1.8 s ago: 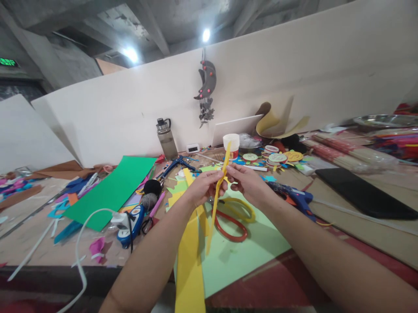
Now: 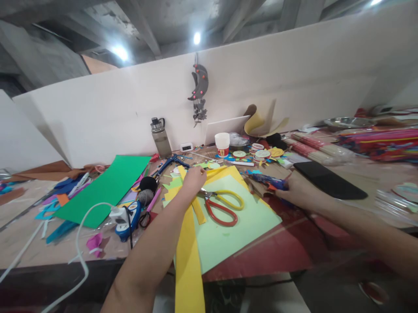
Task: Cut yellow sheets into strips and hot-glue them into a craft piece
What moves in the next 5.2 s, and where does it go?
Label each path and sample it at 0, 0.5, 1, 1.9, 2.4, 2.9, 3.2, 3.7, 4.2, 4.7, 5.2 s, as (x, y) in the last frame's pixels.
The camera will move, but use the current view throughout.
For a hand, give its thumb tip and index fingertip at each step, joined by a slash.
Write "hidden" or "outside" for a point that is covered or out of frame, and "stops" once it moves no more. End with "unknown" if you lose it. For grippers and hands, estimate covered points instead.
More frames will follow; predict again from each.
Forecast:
narrow yellow strip craft piece: (213, 173) (213, 173) (213, 174) (221, 169) (221, 169) (230, 170) (219, 173) (216, 168) (212, 171) (210, 172) (205, 175)
blue hot glue gun: hidden hidden hidden (303, 148) (324, 140) (267, 149) (238, 154) (231, 162) (230, 168) (227, 173) (226, 174)
brown cut-out scrap: (263, 190) hidden hidden (251, 184) (281, 179) (280, 180) stops
left hand: (205, 173)/(206, 174) (202, 174)/(203, 174) (203, 175)/(203, 176) (259, 184)/(261, 167) (275, 183)/(271, 164) (218, 177)/(215, 170) (211, 184)/(208, 180) (207, 179)/(208, 180) (204, 175)/(204, 176) stops

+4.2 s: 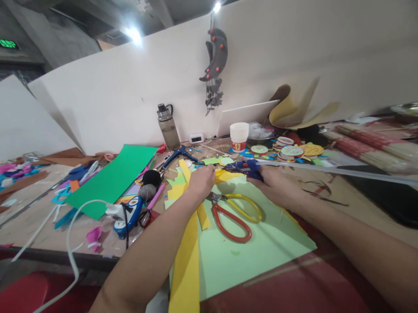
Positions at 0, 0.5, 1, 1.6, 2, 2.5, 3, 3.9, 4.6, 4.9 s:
narrow yellow strip craft piece: (222, 176) (219, 177) (212, 181) (212, 181) (211, 175) (213, 172) (207, 178) (217, 174) (223, 179) (228, 174)
blue hot glue gun: (247, 168) (242, 173) (241, 173) (240, 173) (234, 177) (232, 177) (234, 171) (233, 169) (240, 168) (242, 167)
left hand: (213, 172)/(213, 173) (214, 175)/(215, 176) (212, 174)/(216, 176) (212, 174)/(216, 176) (212, 175)/(216, 177) (216, 177)/(219, 177) (218, 162)/(219, 166) (223, 156)/(219, 164) (220, 157)/(219, 163) (224, 161)/(223, 165)
right hand: (248, 177)/(250, 178) (247, 180)/(247, 176) (246, 179)/(244, 170) (247, 178)/(244, 170) (247, 182)/(237, 174) (248, 180)/(238, 174) (251, 177)/(239, 165) (253, 176)/(239, 162) stops

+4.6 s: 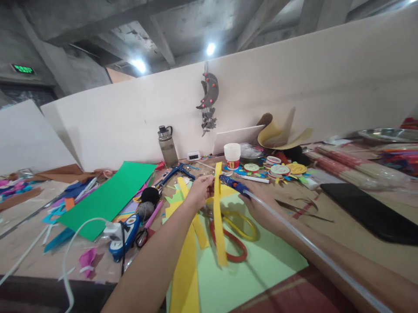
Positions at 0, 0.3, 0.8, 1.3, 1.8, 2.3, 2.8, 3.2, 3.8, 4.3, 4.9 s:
left hand: (217, 175)/(216, 181) (221, 180)/(220, 182) (220, 185)/(218, 187) (217, 191)/(217, 196) (216, 196)/(216, 198) (214, 194)/(216, 198) stops
right hand: (241, 193)/(233, 180) (243, 192)/(234, 180) (244, 194)/(243, 188) (243, 193)/(243, 188) (240, 196)/(240, 192) (239, 197)/(238, 193) (240, 198)/(241, 194) (243, 194)/(243, 191) (239, 198)/(238, 193) (241, 200)/(239, 193) (241, 201)/(242, 199)

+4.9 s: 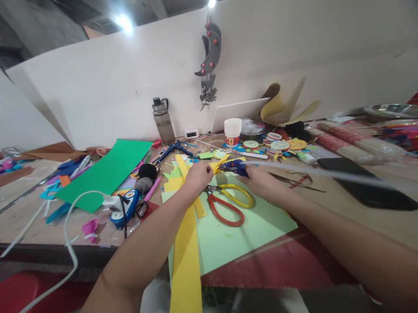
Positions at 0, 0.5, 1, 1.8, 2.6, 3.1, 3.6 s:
narrow yellow strip craft piece: (216, 167) (212, 166) (209, 167) (206, 167) stops
blue hot glue gun: (236, 167) (230, 168) (230, 168) (226, 170) (230, 171) (228, 171) (237, 168)
left hand: (209, 171)/(211, 174) (208, 169)/(209, 174) (205, 177)/(205, 175) (200, 179)/(201, 176) (200, 181)/(201, 178) stops
right hand: (237, 175)/(239, 174) (232, 177)/(233, 176) (232, 176)/(234, 177) (229, 178)/(231, 179) (235, 174)/(234, 174) (237, 175)/(235, 175) (245, 172)/(241, 171)

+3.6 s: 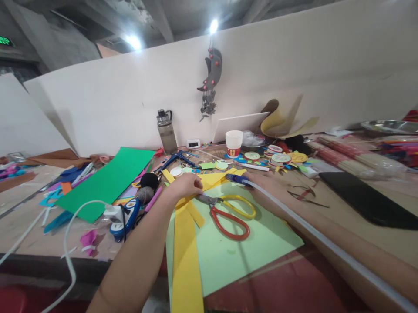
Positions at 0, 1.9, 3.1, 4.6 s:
narrow yellow strip craft piece: (208, 180) (214, 179) (212, 180) (208, 170)
blue hot glue gun: (239, 180) hidden (306, 190) (306, 190)
left hand: (200, 193)/(201, 191) (207, 190)/(208, 180) unknown

